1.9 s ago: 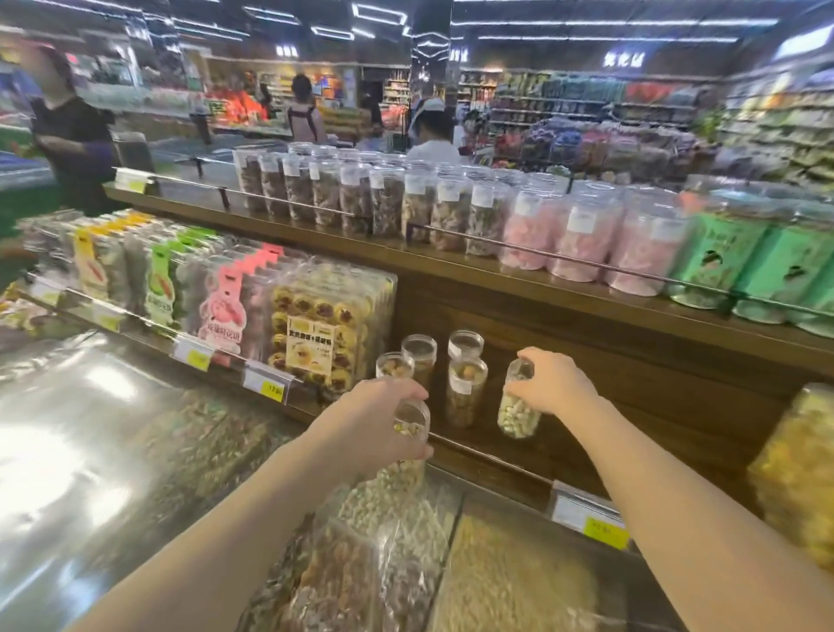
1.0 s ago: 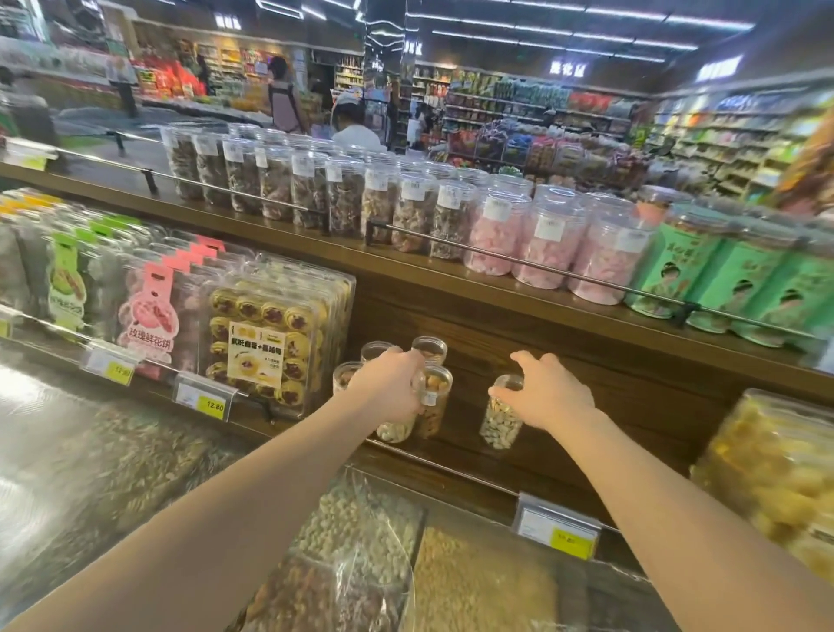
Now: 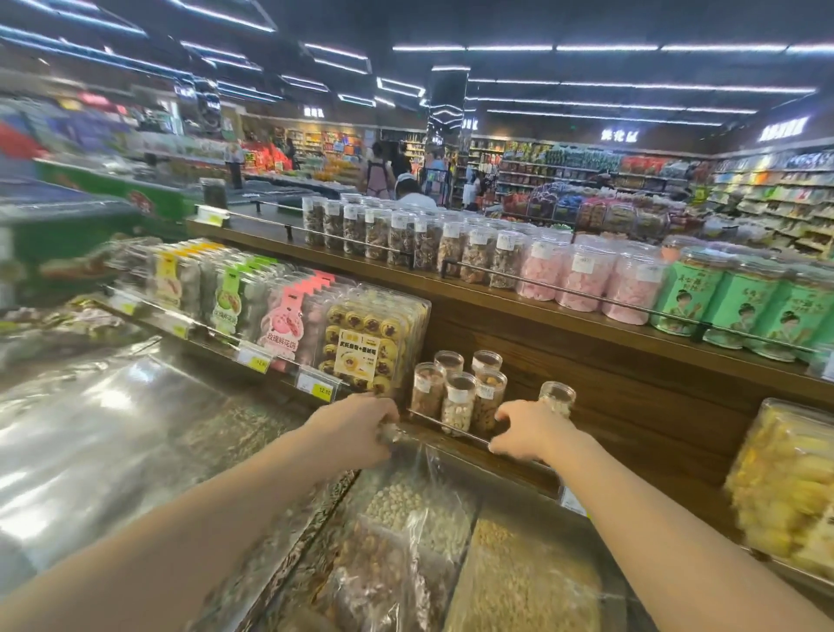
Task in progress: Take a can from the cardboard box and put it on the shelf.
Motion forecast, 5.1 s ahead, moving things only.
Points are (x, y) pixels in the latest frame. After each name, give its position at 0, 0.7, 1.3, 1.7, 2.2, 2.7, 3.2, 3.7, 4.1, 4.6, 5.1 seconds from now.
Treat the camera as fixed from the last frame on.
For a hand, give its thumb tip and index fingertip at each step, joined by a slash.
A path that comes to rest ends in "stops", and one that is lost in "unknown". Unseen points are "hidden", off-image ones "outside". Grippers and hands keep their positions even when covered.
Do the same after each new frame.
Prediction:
left hand: (390, 449)/(399, 418) outside unknown
right hand: (492, 442)/(496, 412) (14, 616)/(42, 557) unknown

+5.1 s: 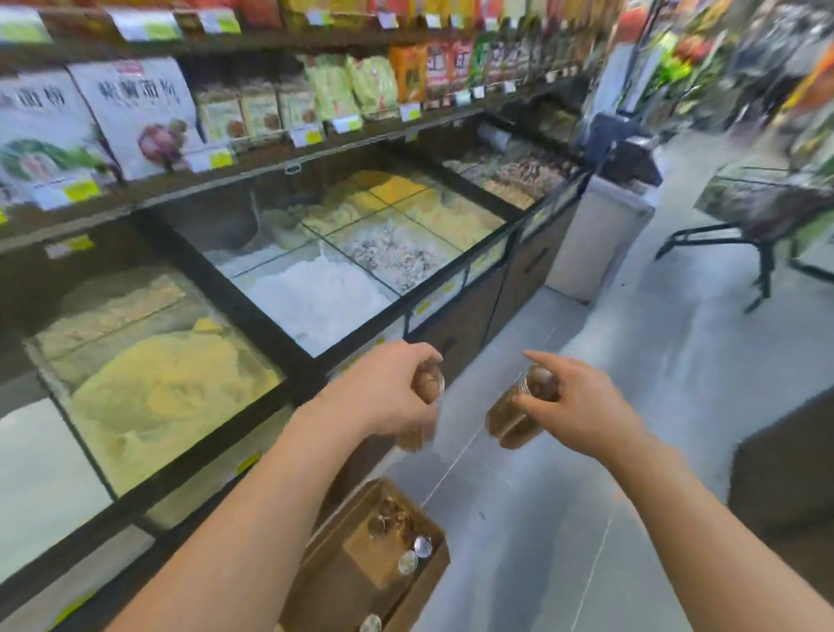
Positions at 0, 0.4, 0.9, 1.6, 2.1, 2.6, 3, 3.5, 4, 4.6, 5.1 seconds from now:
clear jar of brown nuts: (420, 405) (629, 424) outside hidden hidden hidden hidden hidden hidden hidden hidden
clear jar of dark brown nuts: (521, 408) (766, 446) outside hidden hidden hidden hidden hidden hidden hidden hidden
left hand: (430, 416)/(442, 359) (668, 443)/(682, 368) outside unknown
right hand: (515, 399)/(523, 356) (777, 432)/(787, 400) outside unknown

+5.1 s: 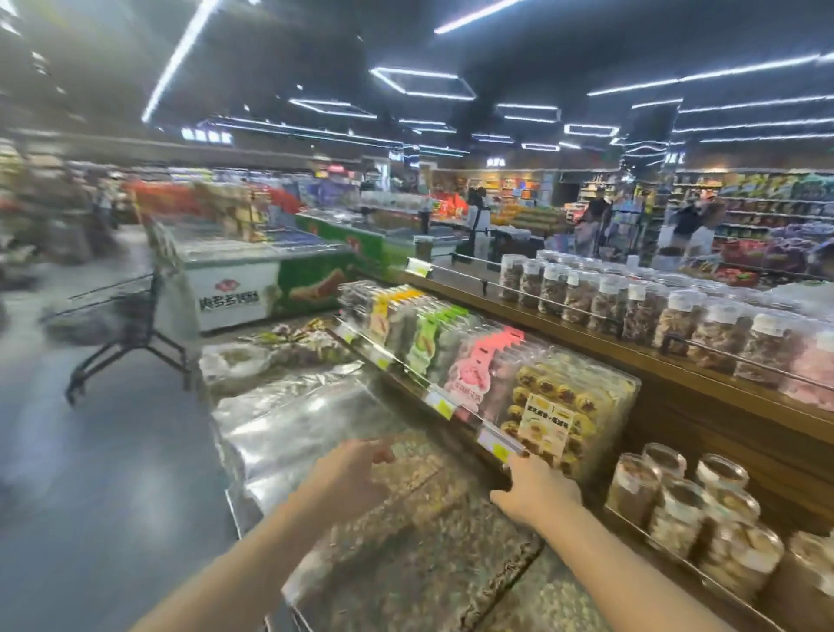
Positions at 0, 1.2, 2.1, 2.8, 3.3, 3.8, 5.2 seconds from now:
right hand: (488, 487)/(503, 469) outside outside outside outside unknown

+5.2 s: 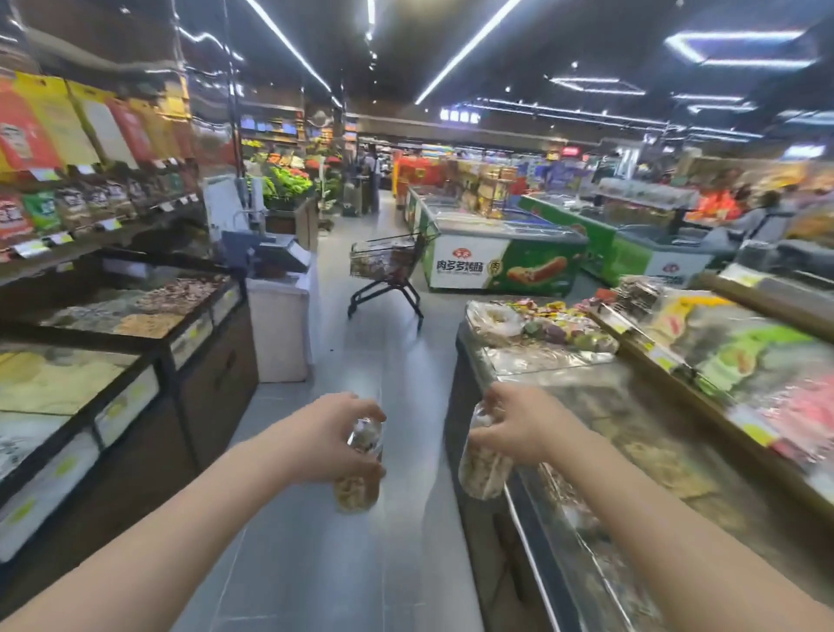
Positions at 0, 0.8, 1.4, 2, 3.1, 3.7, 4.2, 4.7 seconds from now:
clear jar of white nuts: (360, 466) outside outside outside outside outside hidden hidden
clear jar of pistachios: (485, 453) outside outside outside outside outside hidden hidden
left hand: (388, 472)/(388, 418) outside outside outside outside outside (552, 505)/(545, 474) (187, 526)/(189, 491)
right hand: (470, 436)/(484, 416) outside outside outside outside outside (668, 508)/(675, 484) (306, 484)/(319, 452)

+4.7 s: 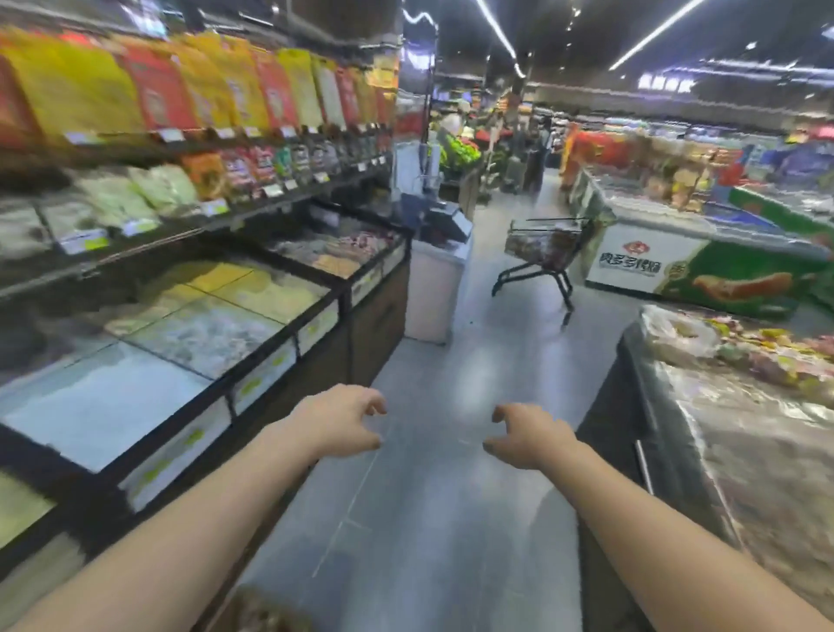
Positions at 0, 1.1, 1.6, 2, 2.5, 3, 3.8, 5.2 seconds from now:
clear jar of almonds: hidden outside outside outside outside (236, 622) (235, 418) outside
clear jar of pecans: hidden (264, 627) (264, 627) outside outside (259, 606) (291, 409) outside
left hand: (386, 442)/(386, 413) (232, 559)/(225, 548) outside outside outside (251, 620)/(234, 601) (252, 412)/(237, 386) outside
right hand: (481, 443)/(492, 417) (263, 544)/(262, 531) outside/(256, 630) outside/(253, 620) outside (258, 614)/(247, 595) (279, 403)/(288, 378) outside

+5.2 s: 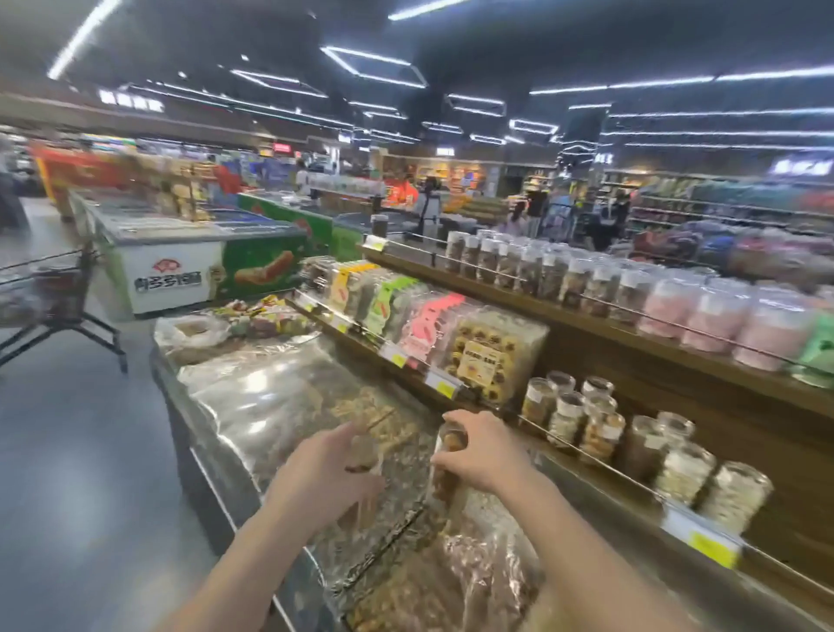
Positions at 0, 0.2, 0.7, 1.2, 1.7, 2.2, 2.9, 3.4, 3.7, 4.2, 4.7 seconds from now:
clear jar of almonds: (361, 480) (462, 459) (582, 425) (606, 415) (614, 409) (646, 370) (633, 408) (634, 408) (634, 408) (634, 408) hidden
clear jar of pecans: (447, 465) (562, 474) (670, 458) (742, 419) (737, 455) (744, 458) (744, 458) (744, 458) (744, 458) hidden hidden
left hand: (385, 476)/(372, 420) (484, 457)/(476, 410) (605, 429)/(603, 392) (628, 421)/(629, 383) (641, 412)/(638, 378) (661, 370)/(661, 342) (654, 401)/(654, 385) (597, 390)/(598, 382) (547, 394)/(547, 387) (375, 453)/(375, 437) outside
right hand: (431, 457)/(438, 416) (541, 464)/(552, 427) (662, 440)/(683, 418) (728, 408)/(758, 394) (718, 450)/(748, 438) (767, 431)/(799, 428) (769, 453)/(798, 447) (667, 392)/(684, 382) (610, 388)/(623, 373) (431, 428)/(445, 420) (79, 581)/(132, 535)

